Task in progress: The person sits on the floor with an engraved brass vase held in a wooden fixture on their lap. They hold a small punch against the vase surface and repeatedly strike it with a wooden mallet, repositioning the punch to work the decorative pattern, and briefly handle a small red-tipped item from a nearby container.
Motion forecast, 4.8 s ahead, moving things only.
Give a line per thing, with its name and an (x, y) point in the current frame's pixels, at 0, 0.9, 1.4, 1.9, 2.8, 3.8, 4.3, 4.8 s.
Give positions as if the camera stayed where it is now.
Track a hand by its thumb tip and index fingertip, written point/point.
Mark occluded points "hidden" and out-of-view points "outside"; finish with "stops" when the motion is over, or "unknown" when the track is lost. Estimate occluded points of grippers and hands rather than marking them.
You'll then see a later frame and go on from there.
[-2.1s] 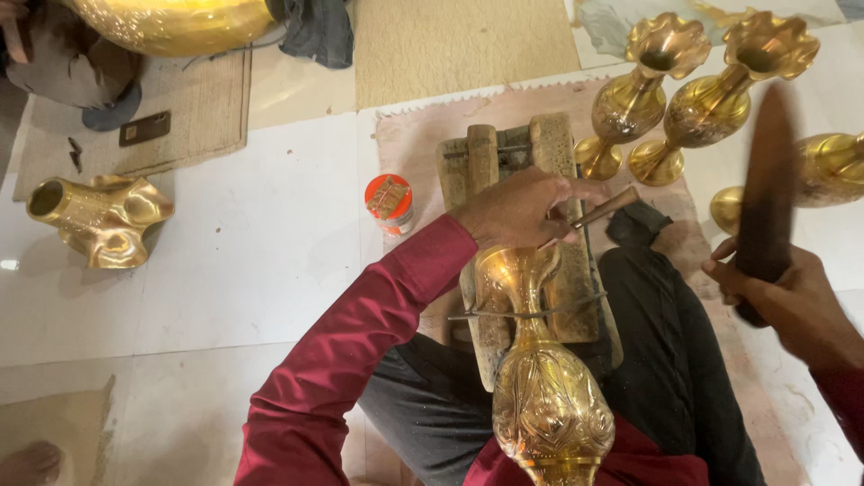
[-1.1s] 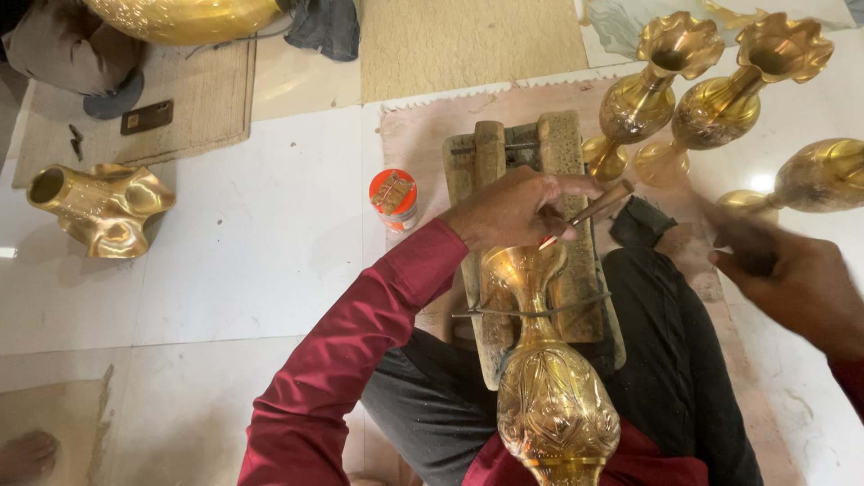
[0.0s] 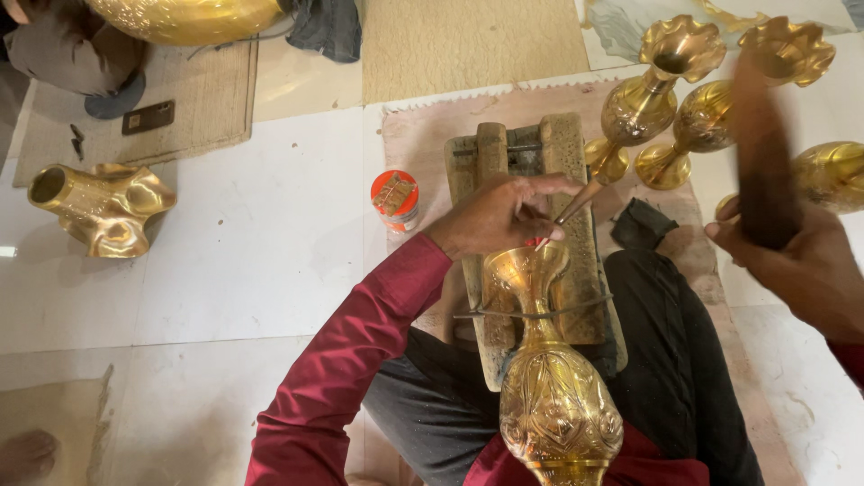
wooden mallet stick: (764, 165) (701, 179) (715, 162) (709, 138) (631, 166) (601, 163) (623, 90) (602, 117)
small metal punch: (570, 212) (560, 211) (556, 211) (551, 210) (537, 212) (522, 216) (513, 218) (511, 217)
left hand: (562, 236)/(583, 185) (552, 234)/(573, 182) (546, 234)/(559, 186) (544, 235)/(557, 184) (531, 238)/(543, 194) (524, 240)/(532, 199) (512, 240)/(509, 197) (513, 239)/(517, 200)
right hand: (715, 228)/(727, 227) (725, 230)/(741, 213) (709, 209)/(727, 190) (696, 185)/(707, 160) (703, 192)/(688, 157) (689, 184)/(681, 157) (648, 188)/(665, 165) (651, 172)/(657, 127)

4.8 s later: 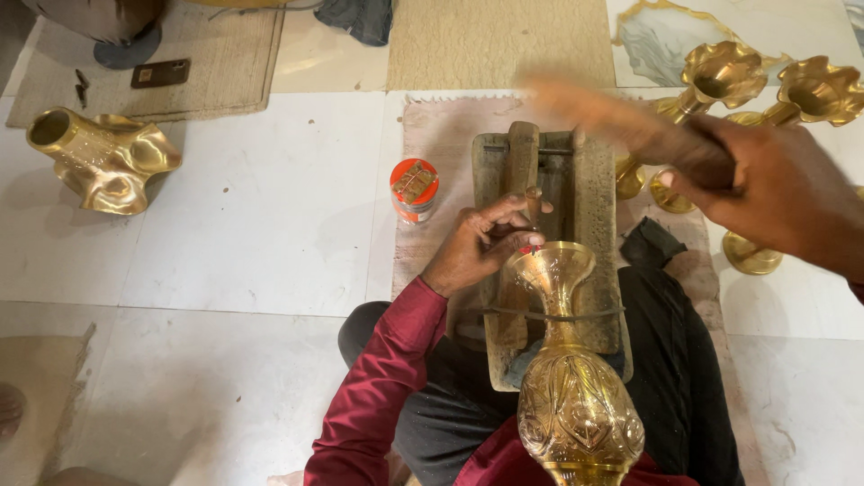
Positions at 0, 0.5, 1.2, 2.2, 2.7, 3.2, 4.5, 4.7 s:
wooden mallet stick: (637, 131) (611, 150) (586, 181) (695, 190) (690, 281) (682, 221) (604, 181) (610, 194)
small metal punch: (533, 219) (527, 224) (519, 232) (459, 226) (577, 239) (523, 248) stops
left hand: (532, 241)/(542, 202) (528, 245)/(537, 211) (515, 250)/(524, 225) (481, 241)/(466, 222) (559, 264)/(587, 230) (533, 255)/(525, 234) (538, 259)/(533, 242) (537, 260)/(533, 245)
right hand: (680, 191)/(691, 148) (678, 199)/(676, 153) (675, 196)/(661, 148) (679, 263)/(705, 253) (705, 347)/(732, 293) (754, 290)/(759, 219) (695, 227)/(649, 151) (715, 236)/(665, 172)

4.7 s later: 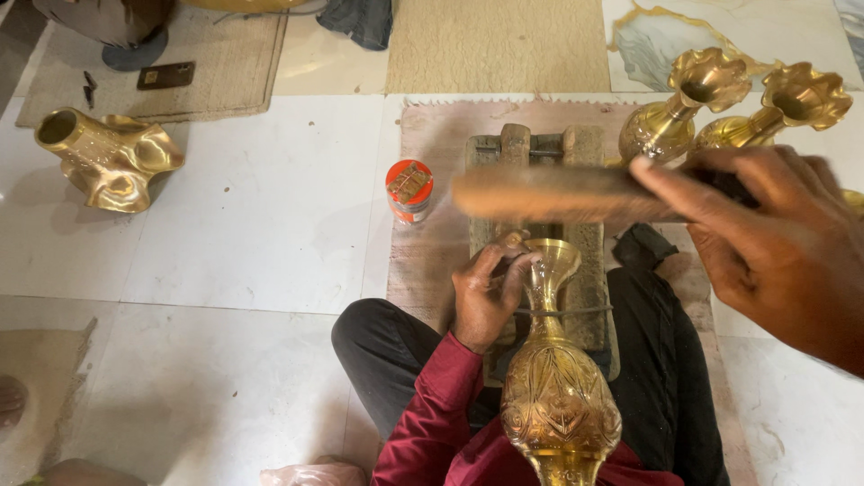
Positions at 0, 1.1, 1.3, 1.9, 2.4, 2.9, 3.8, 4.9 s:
wooden mallet stick: (594, 194) (620, 220) (624, 212) (667, 198) (632, 170) (635, 171) (611, 166) (615, 178)
small metal punch: (517, 246) (524, 248) (525, 248) (542, 220) (548, 217) (550, 217) (526, 222) (526, 220)
left hand: (527, 259)/(522, 244) (524, 260)/(530, 241) (526, 261)/(532, 245) (540, 243)/(544, 199) (545, 237)/(545, 195) (548, 237)/(551, 194) (531, 238)/(526, 197) (524, 243)/(525, 205)
right hand: (695, 235)/(645, 173) (727, 242)/(643, 198) (710, 241)/(665, 189) (725, 242)/(719, 171) (712, 206)/(673, 155) (714, 207)/(674, 153) (710, 181)/(642, 137) (699, 210)/(653, 151)

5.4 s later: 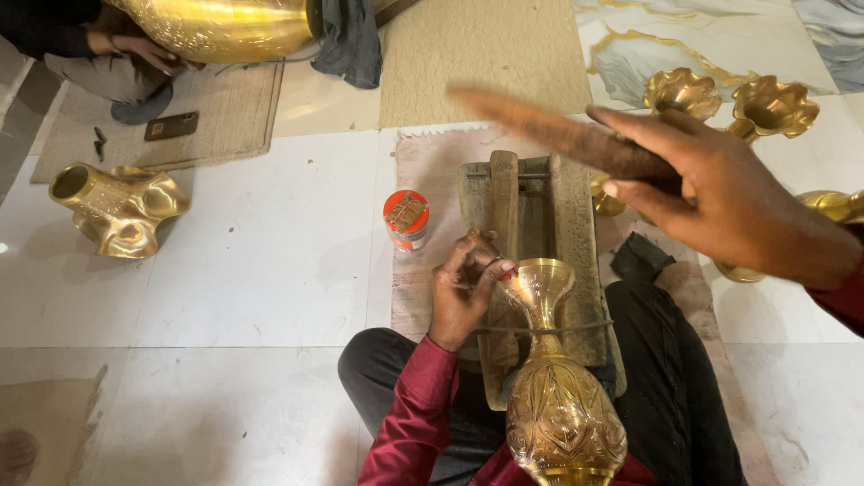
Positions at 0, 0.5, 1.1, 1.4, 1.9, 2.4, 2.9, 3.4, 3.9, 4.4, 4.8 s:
wooden mallet stick: (574, 139) (561, 173) (575, 183) (558, 173) (551, 191) (539, 182) (640, 222) (643, 252) (641, 260) (657, 250) (662, 255)
small metal punch: (491, 252) (492, 249) (493, 250) (489, 254) (489, 256) (491, 252) (534, 266) (537, 268) stops
left hand: (508, 264)/(495, 244) (509, 263)/(497, 239) (507, 267)/(494, 232) (502, 267)/(489, 249) (504, 267)/(496, 252) (504, 266)/(494, 257) (529, 280)/(538, 254) (528, 285)/(544, 263) (532, 285)/(546, 263) (517, 287)/(541, 260) (523, 286)/(540, 262)
right hand: (620, 200)/(603, 122) (627, 189)/(568, 151) (643, 212)/(590, 155) (633, 195)/(576, 140) (632, 192)/(555, 166) (637, 214)/(586, 158) (700, 262)/(689, 193) (710, 278)/(690, 220) (709, 285)/(698, 231) (705, 275)/(703, 233) (712, 287)/(699, 227)

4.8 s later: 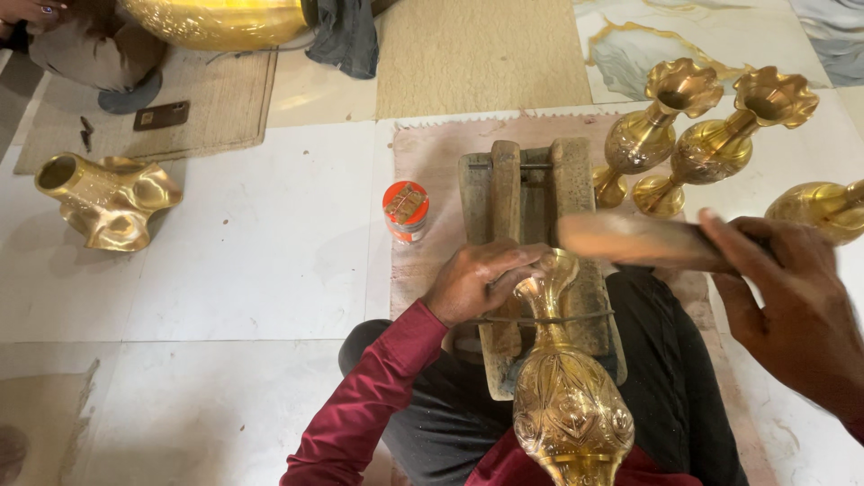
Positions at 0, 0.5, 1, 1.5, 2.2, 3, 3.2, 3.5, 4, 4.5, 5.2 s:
wooden mallet stick: (664, 244) (708, 200) (708, 210) (641, 236) (622, 236) (653, 258) (625, 238) (679, 239) (686, 237) (679, 240) (660, 233)
small metal punch: (541, 263) (526, 265) (529, 263) (523, 267) (517, 272) (520, 271) (515, 267) (517, 242) (555, 249) (555, 253) (528, 262)
left hand: (525, 277)/(542, 252) (517, 275)/(526, 252) (517, 275)/(529, 255) (517, 277)/(526, 259) (506, 281)/(516, 262) (502, 284)/(516, 269) (509, 276)/(517, 263) (519, 261)/(525, 236) (527, 260)/(560, 232) (531, 264)/(558, 239) (523, 274)/(534, 253)
right hand: (713, 276)/(703, 217) (695, 256)/(721, 183) (702, 257)/(737, 184) (704, 276)/(679, 216) (654, 276)/(645, 203) (681, 278)/(672, 223) (697, 281)/(664, 224) (713, 285)/(712, 216) (722, 282)/(726, 217) (729, 273)/(714, 223) (719, 275)/(693, 217)

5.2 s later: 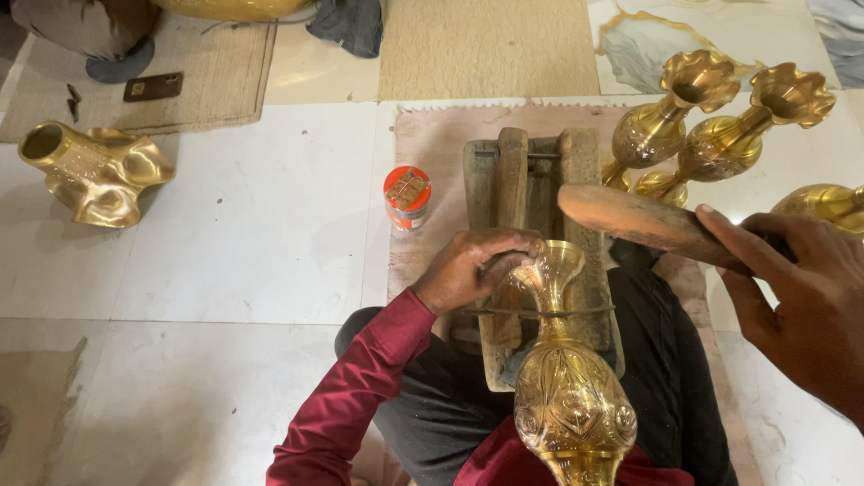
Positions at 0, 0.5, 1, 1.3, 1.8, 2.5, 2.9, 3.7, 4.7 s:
wooden mallet stick: (668, 229) (636, 232) (619, 206) (646, 224) (709, 266) (776, 283) (778, 269) (670, 244) (611, 212)
small metal punch: (532, 254) (528, 256) (522, 238) (520, 237) (581, 251) (592, 259) (574, 251) (524, 245) (518, 246)
left hand: (526, 266)/(539, 245) (523, 263)/(535, 246) (520, 257)/(525, 231) (512, 251)/(524, 228) (561, 262)/(589, 237) (561, 264)/(606, 246) (561, 261)/(589, 236) (511, 261)/(523, 245) (519, 258)/(524, 242)
right hand: (725, 274)/(704, 214) (718, 269)/(666, 213) (704, 247)/(650, 187) (723, 262)/(681, 206) (731, 314)/(754, 255) (724, 322)/(774, 283) (742, 308)/(765, 262) (722, 298)/(712, 237) (695, 244)/(638, 191)

